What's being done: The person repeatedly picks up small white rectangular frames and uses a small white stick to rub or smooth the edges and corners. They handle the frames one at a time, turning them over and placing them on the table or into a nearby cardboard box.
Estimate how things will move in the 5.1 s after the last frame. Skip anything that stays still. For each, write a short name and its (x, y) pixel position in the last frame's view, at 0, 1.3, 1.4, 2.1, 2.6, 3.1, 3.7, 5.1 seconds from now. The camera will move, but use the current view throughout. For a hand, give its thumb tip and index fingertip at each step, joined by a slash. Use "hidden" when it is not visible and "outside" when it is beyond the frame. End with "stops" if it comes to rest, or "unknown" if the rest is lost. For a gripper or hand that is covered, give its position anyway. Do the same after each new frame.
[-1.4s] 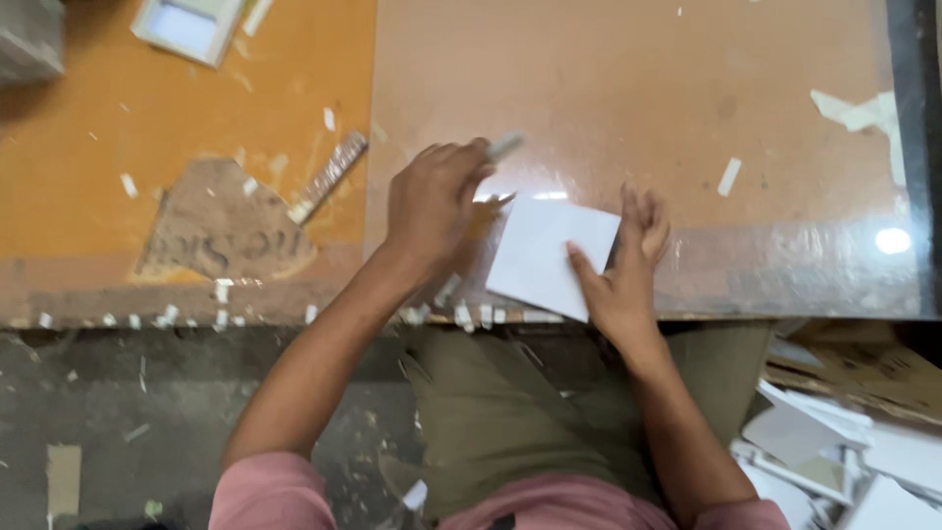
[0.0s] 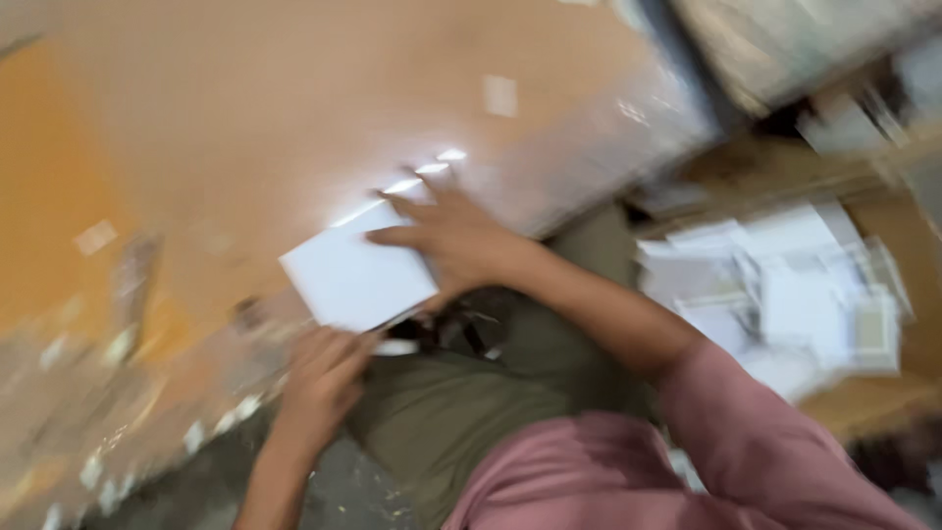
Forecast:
small white stick: (375, 347) (212, 320) (215, 315) (209, 309) (220, 309) (349, 300) (289, 232) (310, 303)
white rectangular frame: hidden outside outside outside (381, 186) (391, 200) (391, 202) (397, 277)
left hand: (356, 371)/(371, 331) (228, 298)/(212, 283) (233, 292)/(215, 277) (229, 284)/(219, 273) (238, 284)/(229, 274) (369, 287)/(367, 269) (318, 221)/(315, 195) (322, 284)/(310, 266)
right hand: (428, 319)/(372, 233) outside outside outside (387, 273)/(360, 202) (400, 284)/(369, 206) (396, 294)/(372, 216) (432, 327)/(410, 238)

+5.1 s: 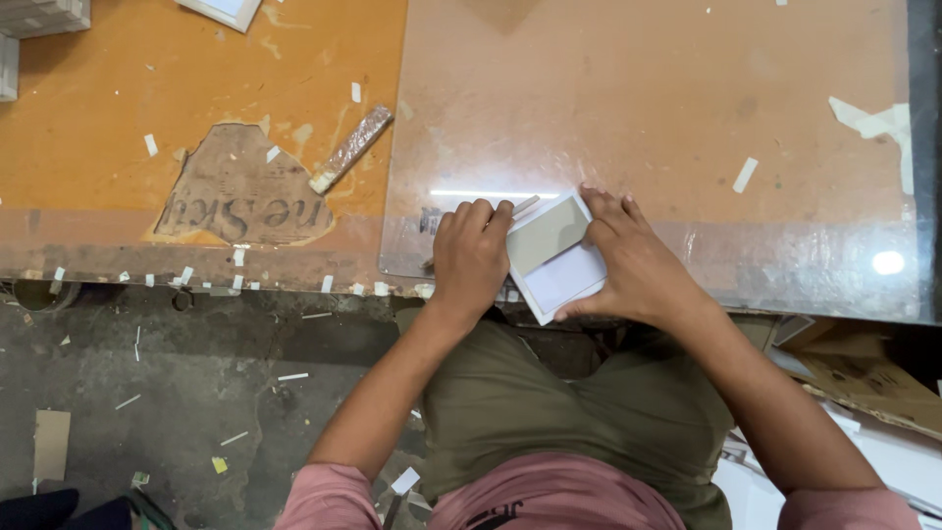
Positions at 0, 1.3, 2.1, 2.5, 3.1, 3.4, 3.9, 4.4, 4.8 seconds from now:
small white stick: (486, 231) (483, 247) (454, 295) (473, 200) (461, 293) (541, 238) (444, 134) (518, 236) (541, 256)
white rectangular frame: (558, 256) (562, 215) (570, 192) (559, 209) (554, 199) (539, 203) (532, 217) (530, 234) (535, 228)
left hand: (504, 223)/(508, 203) (512, 249)/(533, 221) (463, 316)/(469, 291) (500, 204)/(509, 183) (461, 304)/(470, 280) (527, 252)/(536, 220) (451, 155)/(451, 130) (527, 262)/(530, 214) (519, 268)/(547, 229)
right hand: (561, 314)/(589, 233) (554, 275)/(603, 229) (523, 238)/(529, 208) (511, 264)/(540, 205) (539, 262)/(567, 202) (584, 242)/(545, 218) (553, 263)/(539, 217) (579, 288)/(531, 203) (557, 306)/(533, 204)

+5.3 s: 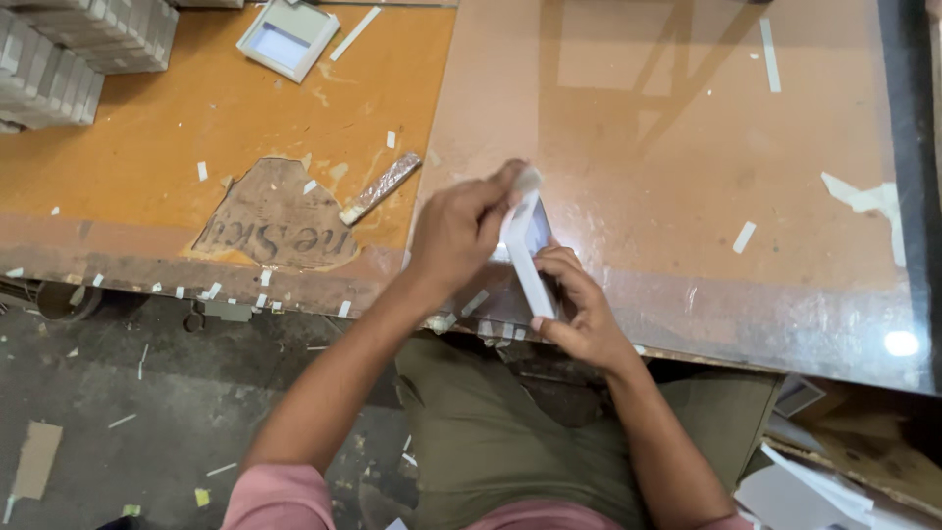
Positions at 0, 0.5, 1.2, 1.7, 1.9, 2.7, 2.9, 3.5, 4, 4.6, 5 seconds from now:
small white stick: (518, 187) (554, 273) (541, 255) (420, 183) (465, 212) (463, 213) (474, 208) (462, 247) (428, 188) (417, 175) (411, 176)
white rectangular frame: (528, 256) (531, 236) (529, 243) (518, 251) (499, 260) (491, 244) (494, 238) (490, 225) outside outside outside
left hand: (509, 201)/(525, 159) (533, 278)/(561, 239) (543, 277)/(546, 242) (456, 175)/(462, 170) (493, 202)/(502, 192) (494, 197)/(502, 180) (498, 184)/(504, 170) (472, 238)/(482, 229) (446, 176)/(446, 165) (443, 178)/(440, 158) (440, 178)/(434, 157)
right hand: (538, 314)/(533, 268) (562, 287)/(546, 250) (558, 297)/(542, 248) (576, 262)/(566, 237) (532, 281)/(604, 220) (465, 317)/(545, 241) (468, 295)/(547, 230) (477, 279)/(557, 226) outside outside (637, 11)/outside

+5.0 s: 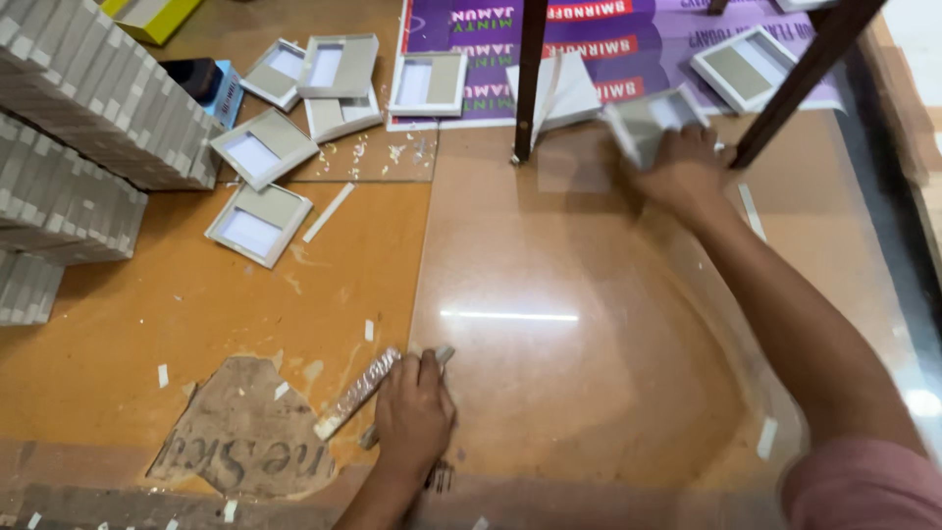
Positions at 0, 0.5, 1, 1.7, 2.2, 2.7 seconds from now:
small white stick: (408, 396) (468, 483) outside (477, 458) (419, 418) (438, 423)
white rectangular frame: (658, 125) outside outside (556, 461) (308, 146) (308, 146)
left hand: (438, 372)/(430, 350) (525, 435)/(491, 424) (612, 510)/(585, 504) (496, 409)/(481, 410) (473, 344)/(416, 319) (471, 177)/(450, 131)
right hand: (625, 173)/(672, 145) (677, 488)/(680, 462) (703, 448)/(708, 430) (684, 481)/(706, 438) (665, 451)/(679, 423) outside

